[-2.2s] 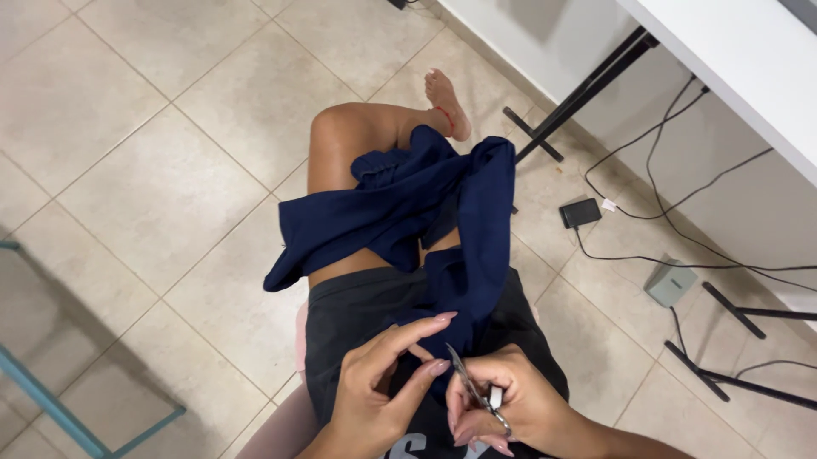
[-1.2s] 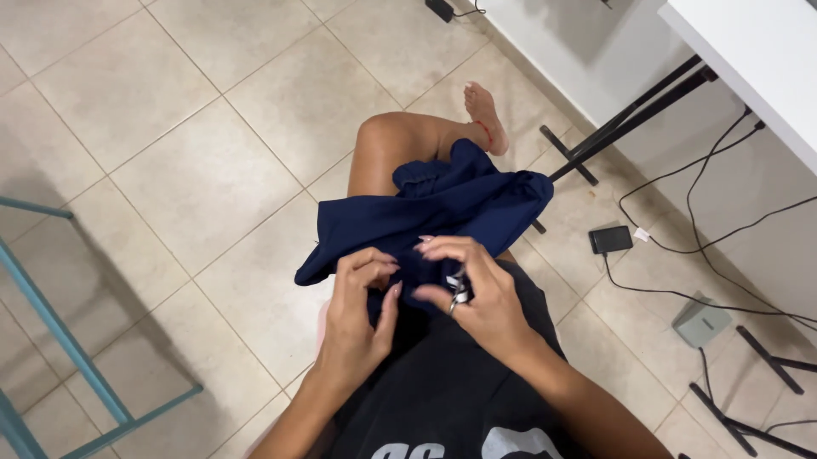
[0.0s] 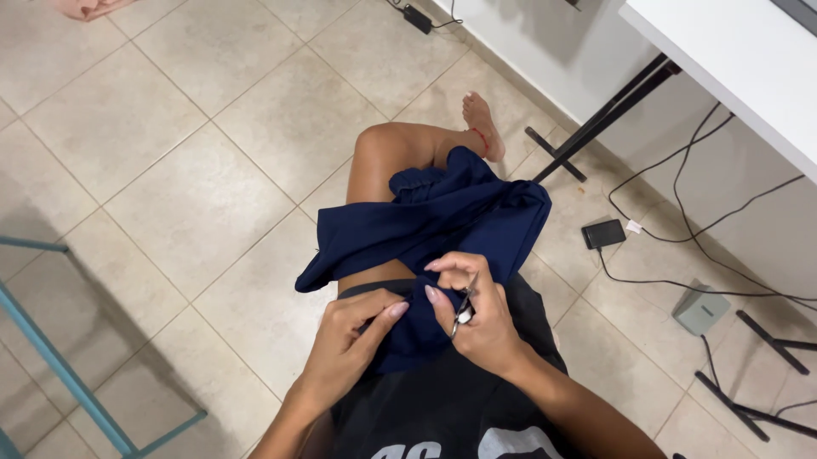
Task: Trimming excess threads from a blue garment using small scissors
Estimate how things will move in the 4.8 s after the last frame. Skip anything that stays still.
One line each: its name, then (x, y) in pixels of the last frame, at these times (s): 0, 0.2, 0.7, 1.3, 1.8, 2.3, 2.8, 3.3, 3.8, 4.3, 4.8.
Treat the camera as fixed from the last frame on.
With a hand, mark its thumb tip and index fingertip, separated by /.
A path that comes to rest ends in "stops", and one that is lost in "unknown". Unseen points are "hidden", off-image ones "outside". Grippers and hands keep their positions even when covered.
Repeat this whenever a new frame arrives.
navy blue garment: (431, 232) (441, 226) (451, 222) (516, 216) (481, 218) (480, 229) stops
small metal scissors: (463, 309) (469, 321) (516, 324) (592, 391) (552, 382) (555, 391) (568, 394) (567, 394) (574, 404) (576, 405) (579, 410)
left hand: (401, 300)/(403, 323) (390, 286)/(393, 305) (444, 310)/(447, 310) (547, 327)/(546, 334) (535, 334)/(536, 338) (544, 356)/(543, 353) (546, 356)/(545, 355) (549, 366)/(550, 361) (551, 368)/(550, 368) (551, 372)/(550, 373) (551, 376)/(550, 378)
right hand: (429, 290)/(436, 266) (436, 303)/(447, 280) (477, 313)/(482, 291) (607, 449)/(531, 417) (525, 422)/(521, 390) (506, 422)/(533, 405) (522, 414)/(532, 421) (522, 419)/(539, 425) (530, 432)/(540, 433) (531, 426)/(546, 431) (538, 429)/(548, 438)

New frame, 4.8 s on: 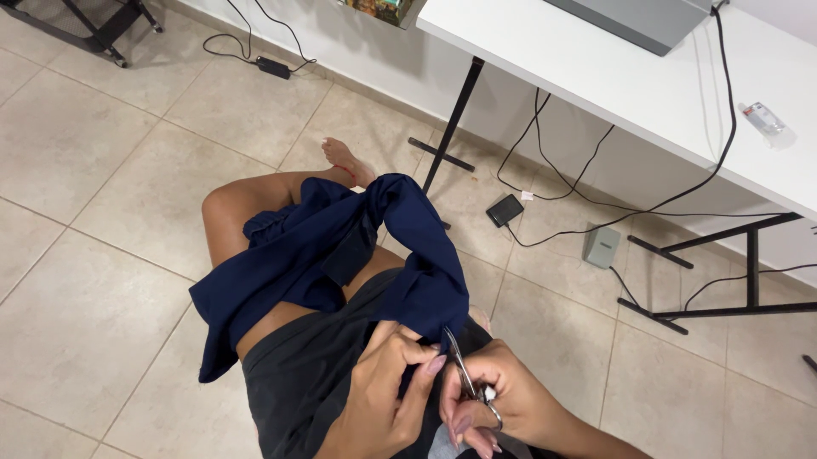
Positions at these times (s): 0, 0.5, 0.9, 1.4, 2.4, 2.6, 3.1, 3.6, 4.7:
small metal scissors: (468, 380) (471, 379) (467, 377) (504, 359) (455, 310) (469, 305) (455, 380) (456, 374) (478, 334)
left hand: (431, 360)/(434, 362) (434, 362)/(432, 369) (433, 365)/(430, 371) (415, 360)/(415, 361) (400, 319)/(396, 327) (395, 316)/(402, 325) (419, 333)/(420, 335) stops
right hand: (435, 416)/(453, 419) (442, 423)/(456, 423) (443, 411)/(457, 423) (455, 377)/(466, 368) (419, 303)/(442, 320) (429, 299)/(455, 317) (446, 415)/(432, 419) (435, 399)/(427, 406) (428, 329)/(438, 314)

